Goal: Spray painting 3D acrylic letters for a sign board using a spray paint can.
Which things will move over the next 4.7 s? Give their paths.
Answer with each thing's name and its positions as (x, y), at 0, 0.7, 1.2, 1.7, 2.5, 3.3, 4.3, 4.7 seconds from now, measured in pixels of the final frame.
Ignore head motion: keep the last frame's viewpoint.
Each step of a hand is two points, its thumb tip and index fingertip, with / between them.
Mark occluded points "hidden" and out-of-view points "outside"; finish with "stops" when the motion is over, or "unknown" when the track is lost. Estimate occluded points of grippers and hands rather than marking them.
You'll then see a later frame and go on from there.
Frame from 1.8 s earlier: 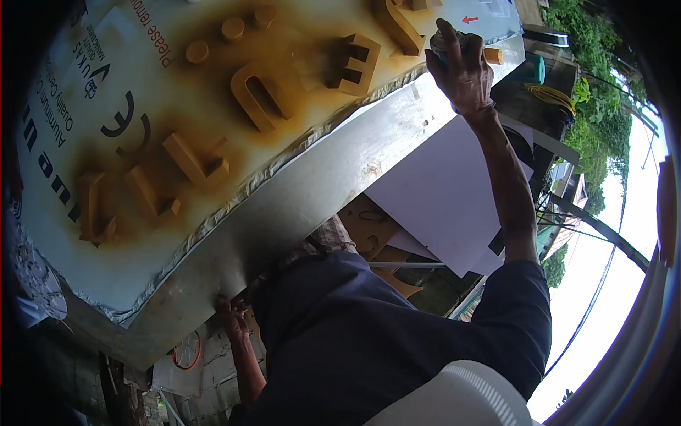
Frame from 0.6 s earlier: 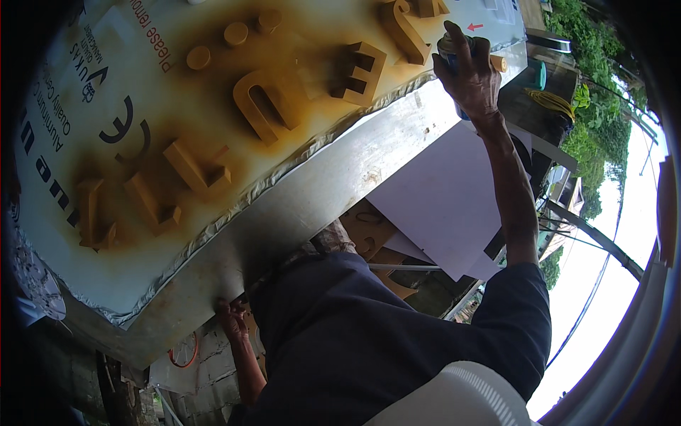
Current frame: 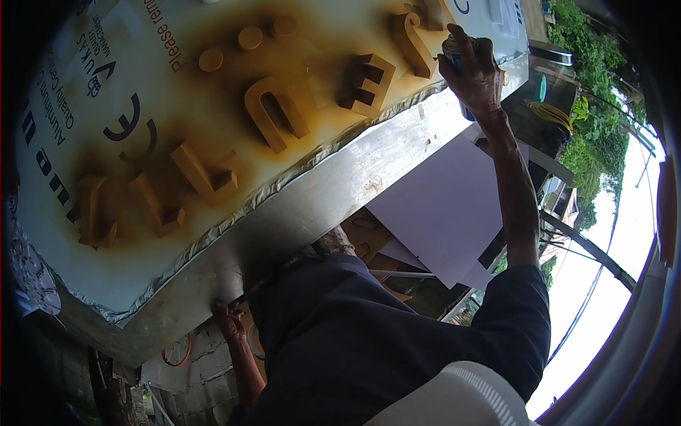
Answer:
blue spray paint can: (462, 75) (462, 77) (466, 95) (463, 94) (503, 119) (502, 198) (503, 148) (484, 71)
left hand: (221, 303)/(216, 298) (224, 305)/(219, 300) (222, 304)/(218, 300) (221, 300)/(218, 298) (217, 300)/(214, 294) (209, 290)/(208, 288) (204, 289)/(206, 286) (215, 298)/(214, 296)
right hand: (443, 57)/(450, 25) (444, 58)/(449, 27) (448, 76)/(454, 46) (446, 75)/(454, 47) (502, 99)/(548, 87) (548, 196)/(541, 150) (492, 125)/(534, 104) (462, 55)/(480, 26)

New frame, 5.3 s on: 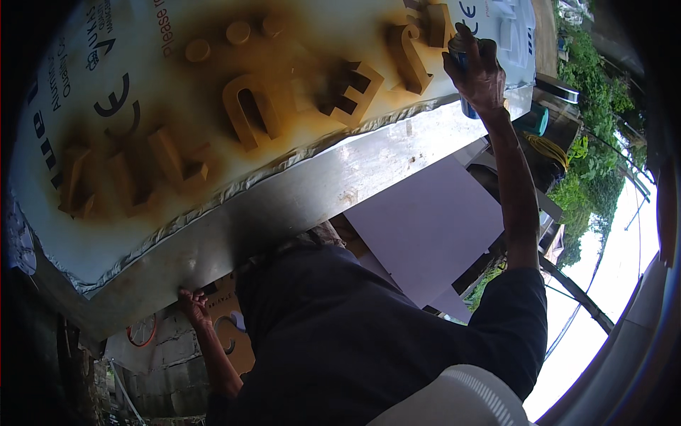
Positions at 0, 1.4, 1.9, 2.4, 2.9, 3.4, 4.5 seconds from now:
blue spray paint can: (466, 75) (468, 77) (464, 77) (465, 75) (541, 125) (503, 192) (368, 256)
left hand: (184, 289)/(185, 293) (184, 288)/(187, 294) (189, 290)/(188, 295) (188, 290)/(188, 295) (186, 285)/(187, 291) (176, 275)/(177, 279) (325, 287)/(327, 232)
right hand: (448, 56)/(457, 26) (449, 59)/(455, 29) (446, 58)/(448, 29) (445, 54)/(449, 25) (578, 129)/(575, 103) (544, 200)/(530, 164) (373, 288)/(430, 209)

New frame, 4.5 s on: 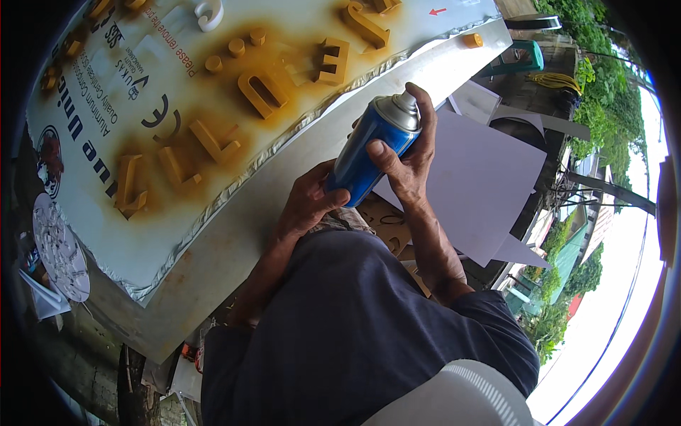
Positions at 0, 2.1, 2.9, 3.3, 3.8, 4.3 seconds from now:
blue spray paint can: (372, 149) (426, 81) (414, 36) (471, 88) (478, 126) (415, 136)
left hand: (348, 194)/(344, 161) (269, 219)/(269, 217) (270, 224)/(271, 224) (268, 222)/(268, 223) (280, 208)/(277, 208) (273, 213)/(268, 218)
right hand: (368, 146)/(401, 90) (411, 73)/(443, 27) (404, 29)/outside (501, 81)/(497, 48) (501, 119)/(494, 91) (410, 129)/(440, 106)

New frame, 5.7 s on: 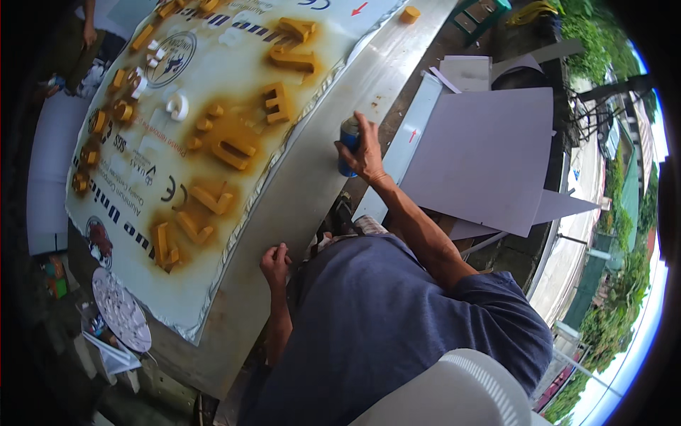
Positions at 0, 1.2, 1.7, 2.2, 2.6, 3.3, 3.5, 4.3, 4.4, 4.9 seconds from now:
blue spray paint can: (349, 147) (344, 151) (350, 149) (349, 153) (346, 149) (342, 152) (339, 151) (384, 131) (396, 120) (389, 113)
left hand: (282, 245)/(286, 253) (286, 247)/(290, 256) (288, 242)/(290, 251) (289, 246)/(290, 247) (313, 104)/(281, 84) (308, 167)/(295, 152) (309, 186)/(295, 172) (317, 183)/(303, 169) stops
right hand: (336, 147)/(355, 113) (334, 147)/(353, 112) (341, 140)/(358, 110) (341, 146)/(359, 115) (336, 146)/(355, 114) (332, 153)/(346, 118) (330, 153)/(340, 117) (397, 103)/(407, 74) (408, 94)/(413, 69) (404, 90)/(406, 65)

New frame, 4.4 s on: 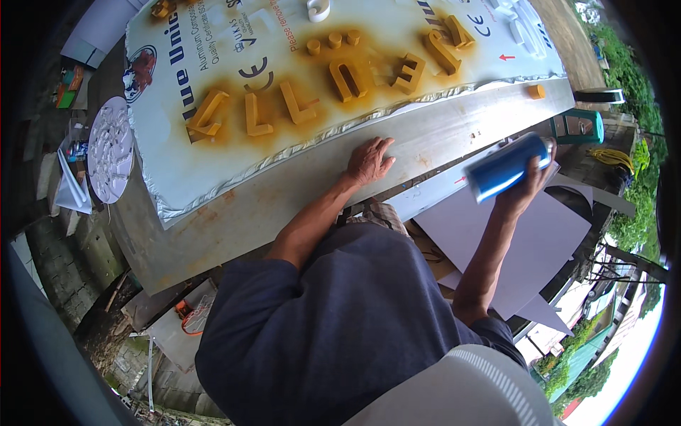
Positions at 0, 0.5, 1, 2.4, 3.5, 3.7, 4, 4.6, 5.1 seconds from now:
blue spray paint can: (507, 167) (509, 159) (531, 155) (507, 152) (500, 75) (489, 66) (481, 57) (481, 47) (487, 42)
left hand: (394, 161)/(392, 141) (395, 160)/(393, 141) (390, 161)/(389, 141) (274, 194)/(263, 180) (271, 201)/(260, 188) stops
right hand: (533, 159)/(541, 144) (537, 155)/(542, 139) (548, 153)/(556, 134) (536, 139)/(558, 111) (496, 57)/(513, 28) (474, 56)/(485, 24) (467, 47)/(462, 19) (466, 39)/(456, 17) (472, 32)/(460, 11)

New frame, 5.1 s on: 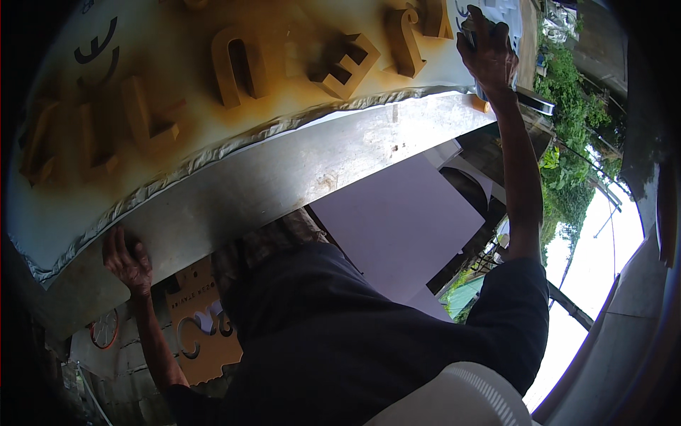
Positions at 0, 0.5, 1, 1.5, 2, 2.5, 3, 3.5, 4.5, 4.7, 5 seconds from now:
blue spray paint can: (478, 60) (471, 60) (468, 80) (472, 114) (455, 185) (443, 190) (456, 207) (465, 208) (454, 79) (455, 75) (452, 67)
right hand: (461, 34)/(468, 7) (454, 39)/(455, 12) (456, 62)/(457, 35) (468, 90)/(500, 66) (528, 201)/(538, 175) (487, 187)/(515, 163) (499, 225)/(518, 170) (521, 219)/(496, 151) (437, 58)/(458, 22) (437, 54)/(455, 19) (436, 47)/(453, 15)

